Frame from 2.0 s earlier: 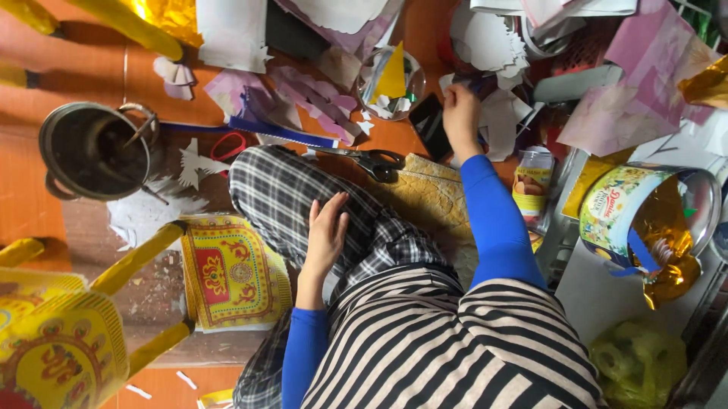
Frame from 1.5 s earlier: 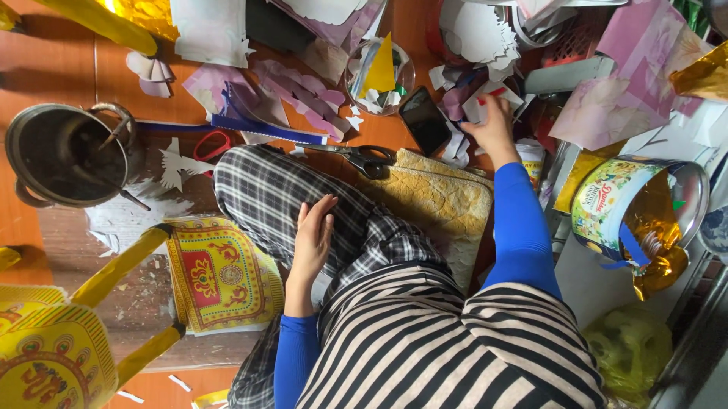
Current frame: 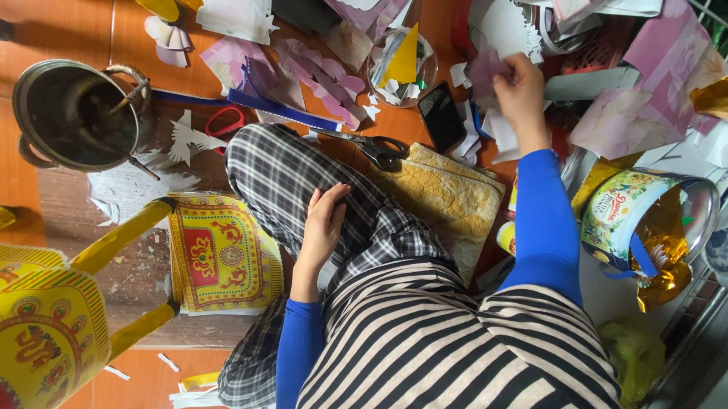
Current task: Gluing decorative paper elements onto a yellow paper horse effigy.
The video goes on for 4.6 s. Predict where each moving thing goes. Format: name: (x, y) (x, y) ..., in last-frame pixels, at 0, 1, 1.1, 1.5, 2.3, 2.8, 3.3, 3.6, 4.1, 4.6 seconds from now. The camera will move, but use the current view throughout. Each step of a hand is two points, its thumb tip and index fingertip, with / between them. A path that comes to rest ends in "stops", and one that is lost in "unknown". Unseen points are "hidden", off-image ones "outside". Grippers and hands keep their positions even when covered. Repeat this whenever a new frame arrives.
folded white paper piece: (500, 131) (500, 131) (500, 131) (500, 131) (521, 113) (508, 106) (506, 106) (513, 109) (534, 116) (553, 126)
purple paper cutout: (486, 75) (312, 66) stops
right hand: (496, 81)/(499, 71) (467, 114)/(473, 103) (471, 114)/(474, 109) (485, 183)/(487, 184) (497, 130)/(489, 122) (501, 132)/(513, 92) (513, 124)/(514, 89) (512, 130)/(490, 120) (500, 137)/(507, 125) (495, 130)/(499, 126)

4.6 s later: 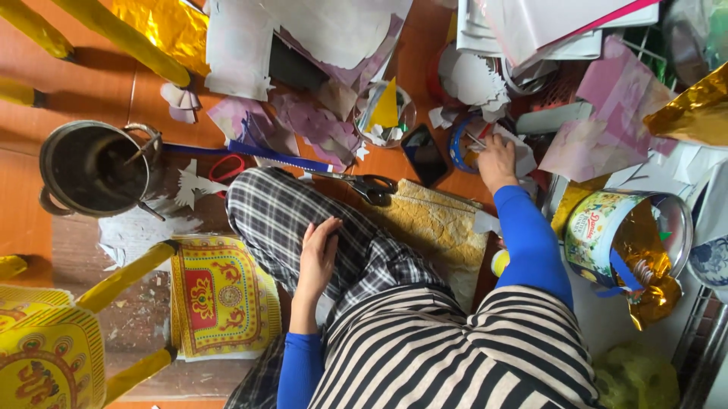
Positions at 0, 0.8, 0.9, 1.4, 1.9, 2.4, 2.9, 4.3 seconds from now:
pink paper flower: hidden (483, 153) (472, 145) (369, 136) stops
folded white paper piece: (514, 151) (510, 111) stops
left hand: (335, 236)/(338, 220) (335, 232)/(338, 217) (334, 232)/(337, 217) (336, 231)/(339, 216) (336, 224)/(340, 210) (335, 222)/(339, 209) (336, 221)/(340, 208) (336, 216)/(341, 205)
right hand: (482, 157)/(486, 153) (493, 154)/(497, 150) (479, 145)/(484, 146) (384, 134)/(390, 139) (454, 72)/(468, 48) (465, 56)/(465, 32) (463, 61)/(467, 36) (452, 63)/(454, 40)

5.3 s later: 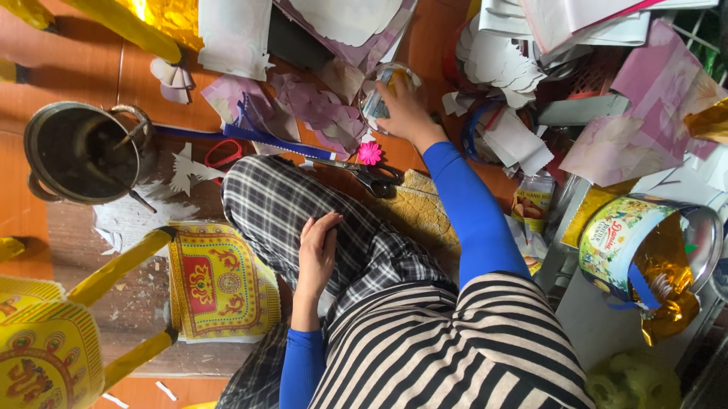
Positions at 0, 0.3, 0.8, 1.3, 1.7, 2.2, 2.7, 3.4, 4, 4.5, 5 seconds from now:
round metal tin: (557, 59) (557, 59) (557, 59) (557, 59) (557, 59) (557, 59) (560, 44) (431, 168) (199, 366) (189, 387) outside
yellow paper triangle: (399, 82) (393, 67) (402, 100) stops
folded white paper piece: (515, 141) (515, 141) (515, 141) (515, 141) (511, 115) (513, 141) (501, 166) stops
left hand: (334, 230)/(338, 217) (338, 209)/(341, 195) (338, 187)/(335, 176) (335, 183)/(333, 172) (338, 184)/(335, 173) (337, 182)/(335, 171) (337, 187)/(336, 175) (338, 192)/(337, 177) (297, 268)/(278, 245) (297, 272)/(275, 246) (296, 274)/(282, 260)
right hand: (378, 119)/(376, 82) (360, 100)/(369, 73) (446, 72)/(449, 57) (447, 61)/(468, 40) (503, 85)/(503, 86) (452, 124)/(454, 122) (531, 59)/(529, 58) (407, 168)/(404, 171) (346, 254)/(317, 254) (325, 240)/(307, 239) (315, 242)/(297, 244)

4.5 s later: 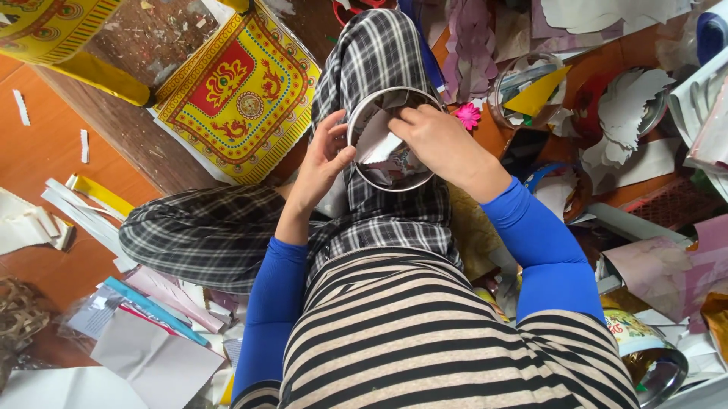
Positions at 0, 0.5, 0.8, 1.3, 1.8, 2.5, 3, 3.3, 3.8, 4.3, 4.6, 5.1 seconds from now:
round metal tin: (396, 139) (400, 139) (399, 137) (403, 134) (410, 134) (408, 137) (403, 141) (401, 142) (399, 141) (405, 149) stops
yellow paper triangle: (535, 94) (535, 94) (535, 94) (535, 94) (535, 94) (548, 67) hidden hidden hidden hidden hidden hidden
left hand: (354, 150)/(343, 112) (358, 150)/(364, 125) (372, 153)/(373, 131) (383, 156)/(372, 124) (381, 159)/(371, 120) (382, 156)/(371, 120) (399, 161)/(368, 119) (385, 144)/(368, 135) (389, 155)/(366, 136) (387, 141)/(364, 131) (406, 155)/(419, 128) (404, 144)/(408, 117)
right hand: (409, 140)/(395, 126) (416, 131)/(403, 119) (406, 144)/(419, 140) (401, 154)/(400, 145) (414, 151)/(410, 142) (553, 82)/(571, 70) (435, 143)/(430, 138) (430, 140)/(427, 130) (418, 138)/(415, 123) (436, 155)/(429, 143) (432, 151)/(433, 140) (516, 91)/(533, 81)

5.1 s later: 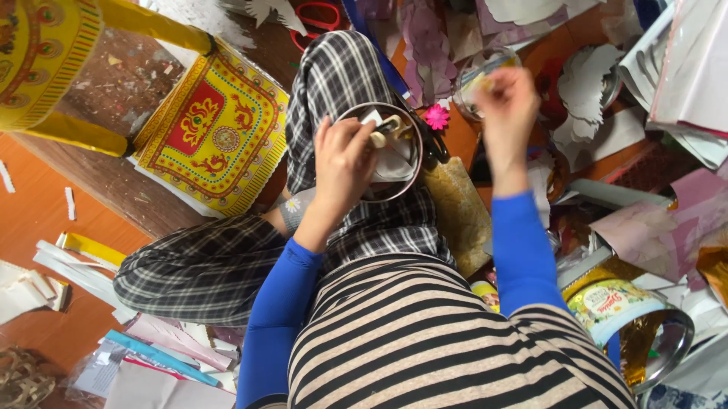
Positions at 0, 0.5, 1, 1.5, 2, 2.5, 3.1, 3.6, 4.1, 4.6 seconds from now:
small cream stapler: (384, 131) (375, 132) (383, 138) (457, 107) (464, 100) (451, 135) stops
left hand: (373, 150)/(372, 125) (367, 148)/(365, 125) (369, 155)/(369, 132) (383, 175)/(378, 139) (367, 177)/(355, 125) (341, 159)/(347, 122) (327, 166)/(328, 130) (324, 158)/(321, 125) (358, 172)/(350, 135) (379, 173)/(361, 148)
right hand: (472, 88)/(485, 77) (476, 81)/(480, 78) (391, 145)/(389, 125) (455, 118)/(458, 107) (454, 114)/(459, 99) (390, 136)/(383, 118) (392, 148)/(373, 141) (410, 133)/(403, 121) (387, 129)/(371, 116) (383, 126)/(374, 118)

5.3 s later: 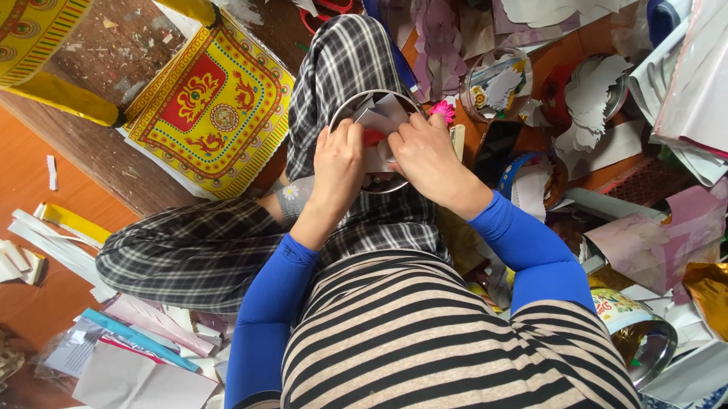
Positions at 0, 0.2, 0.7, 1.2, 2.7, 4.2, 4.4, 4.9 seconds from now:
left hand: (357, 146)/(359, 129) (356, 142)/(359, 131) (355, 139)/(359, 120) (366, 143)/(367, 131) (363, 129)/(366, 110) (358, 121)/(363, 116) (355, 123)/(360, 115) (363, 132)/(368, 100)
right hand: (393, 166)/(398, 149) (392, 166)/(397, 143) (407, 146)/(394, 142) (394, 156)/(397, 139) (393, 125)/(390, 122) (389, 152)/(388, 144) (388, 148)/(390, 143) (389, 117)/(385, 113)

